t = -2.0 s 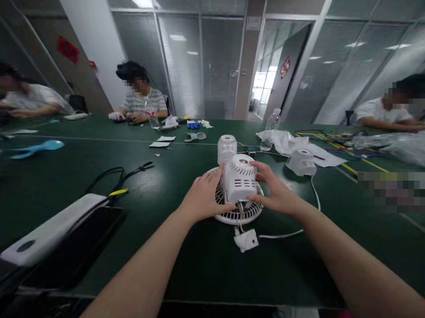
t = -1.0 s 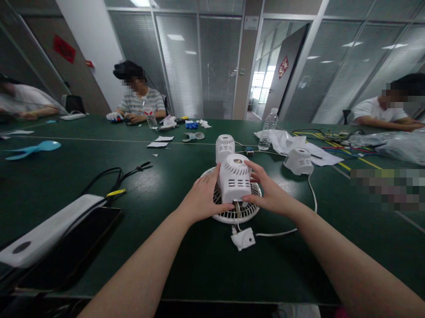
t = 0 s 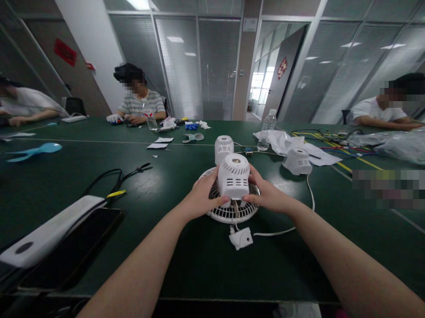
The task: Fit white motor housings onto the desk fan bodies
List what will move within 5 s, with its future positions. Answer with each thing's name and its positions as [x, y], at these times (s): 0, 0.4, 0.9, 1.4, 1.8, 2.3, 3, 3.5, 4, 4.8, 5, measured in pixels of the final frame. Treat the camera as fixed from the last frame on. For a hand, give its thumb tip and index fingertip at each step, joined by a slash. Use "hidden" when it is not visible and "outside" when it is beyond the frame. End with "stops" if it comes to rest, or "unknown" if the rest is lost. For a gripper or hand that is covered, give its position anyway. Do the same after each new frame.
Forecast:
left hand: [228, 198]/[221, 164] [227, 198]/[220, 166] [229, 199]/[219, 164] [227, 195]/[217, 160] [226, 194]/[217, 159] [227, 195]/[216, 160] [228, 201]/[221, 164] [227, 201]/[221, 163] [228, 201]/[220, 164] [219, 182]/[217, 167] [218, 183]/[219, 176]
right hand: [242, 198]/[244, 160] [242, 199]/[245, 160] [242, 202]/[246, 159] [241, 198]/[245, 160] [240, 198]/[246, 160] [241, 198]/[245, 161] [243, 205]/[244, 162] [244, 207]/[245, 161] [244, 205]/[244, 161] [253, 186]/[254, 159] [258, 177]/[252, 168]

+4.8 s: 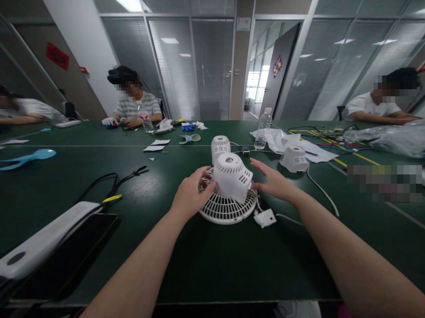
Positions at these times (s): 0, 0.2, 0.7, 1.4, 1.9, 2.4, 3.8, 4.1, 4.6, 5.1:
left hand: [215, 183]/[212, 168] [214, 184]/[215, 177] [215, 186]/[214, 173] [219, 189]/[217, 171] [219, 190]/[214, 174] [217, 189]/[215, 175] [219, 191]/[217, 193] [220, 187]/[215, 189] [225, 203]/[217, 182] [220, 196]/[219, 180]
right hand: [250, 186]/[250, 159] [255, 177]/[248, 167] [257, 187]/[244, 164] [245, 192]/[243, 168] [243, 195]/[241, 166] [245, 197]/[240, 168] [252, 188]/[245, 186] [250, 192]/[244, 191] [250, 199]/[242, 200] [245, 208]/[229, 201]

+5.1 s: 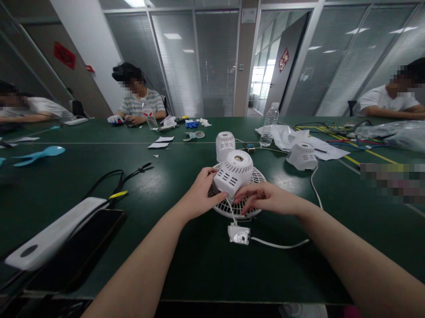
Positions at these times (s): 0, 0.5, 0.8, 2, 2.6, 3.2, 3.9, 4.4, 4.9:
left hand: [226, 194]/[225, 177] [231, 199]/[220, 174] [230, 196]/[218, 176] [230, 198]/[222, 165] [230, 197]/[223, 166] [230, 197]/[224, 169] [230, 197]/[223, 169] [231, 202]/[224, 167] [226, 202]/[223, 166]
right hand: [252, 206]/[235, 200] [252, 208]/[242, 204] [265, 179]/[259, 178] [245, 192]/[246, 166] [245, 188]/[246, 168] stops

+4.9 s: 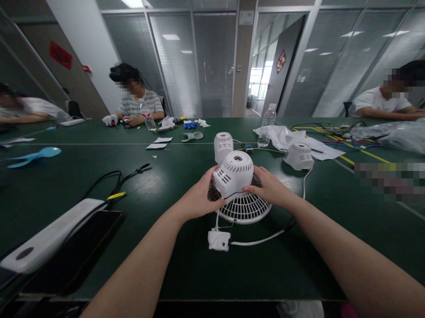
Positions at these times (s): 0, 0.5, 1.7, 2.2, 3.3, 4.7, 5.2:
white vented motor housing: [234, 174] [234, 176] [234, 176] [235, 175] [234, 175] [240, 171] [243, 169]
left hand: [224, 201]/[221, 166] [220, 194]/[223, 167] [226, 202]/[219, 163] [229, 201]/[222, 166] [231, 203]/[222, 171] [226, 179]/[226, 165] [231, 182]/[227, 166]

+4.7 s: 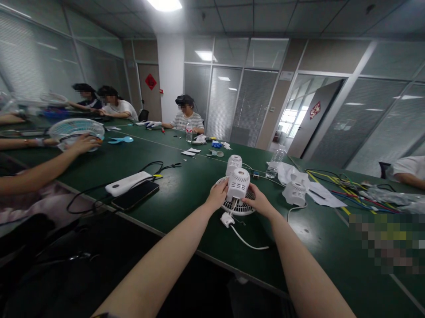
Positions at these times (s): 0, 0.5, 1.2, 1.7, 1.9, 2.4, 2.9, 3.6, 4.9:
white vented motor housing: [238, 184] [241, 183] [240, 183] [239, 184] [239, 183] [239, 184] [239, 184] [241, 186] [324, 226]
fan body with round white grille, motor and cord: [236, 197] [237, 196] [235, 196] [234, 196] [233, 196] [234, 196] [234, 196] [237, 198] [302, 228]
left hand: [227, 186]/[230, 177] [230, 189]/[230, 178] [232, 196]/[230, 178] [232, 197]/[229, 178] [232, 196]/[228, 178] [233, 197]/[229, 178] [233, 197]/[230, 178] [227, 185]/[224, 176] [226, 194]/[228, 192]

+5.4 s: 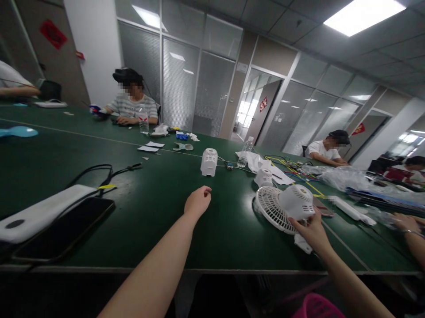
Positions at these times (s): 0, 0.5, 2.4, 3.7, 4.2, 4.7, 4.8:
white vented motor housing: [297, 202] [296, 201] [310, 177] [265, 173] stops
fan body with round white grille, motor and cord: [280, 209] [279, 208] [284, 209] [284, 209] [287, 209] [240, 200] [229, 197]
left hand: [210, 193]/[211, 190] [210, 193]/[211, 190] [211, 194]/[213, 191] [211, 194]/[213, 191] [211, 194]/[213, 191] [213, 188]/[212, 187] [209, 185]/[208, 183]
right hand: [290, 216]/[308, 205] [287, 213]/[312, 206] [304, 186]/[330, 181] unknown

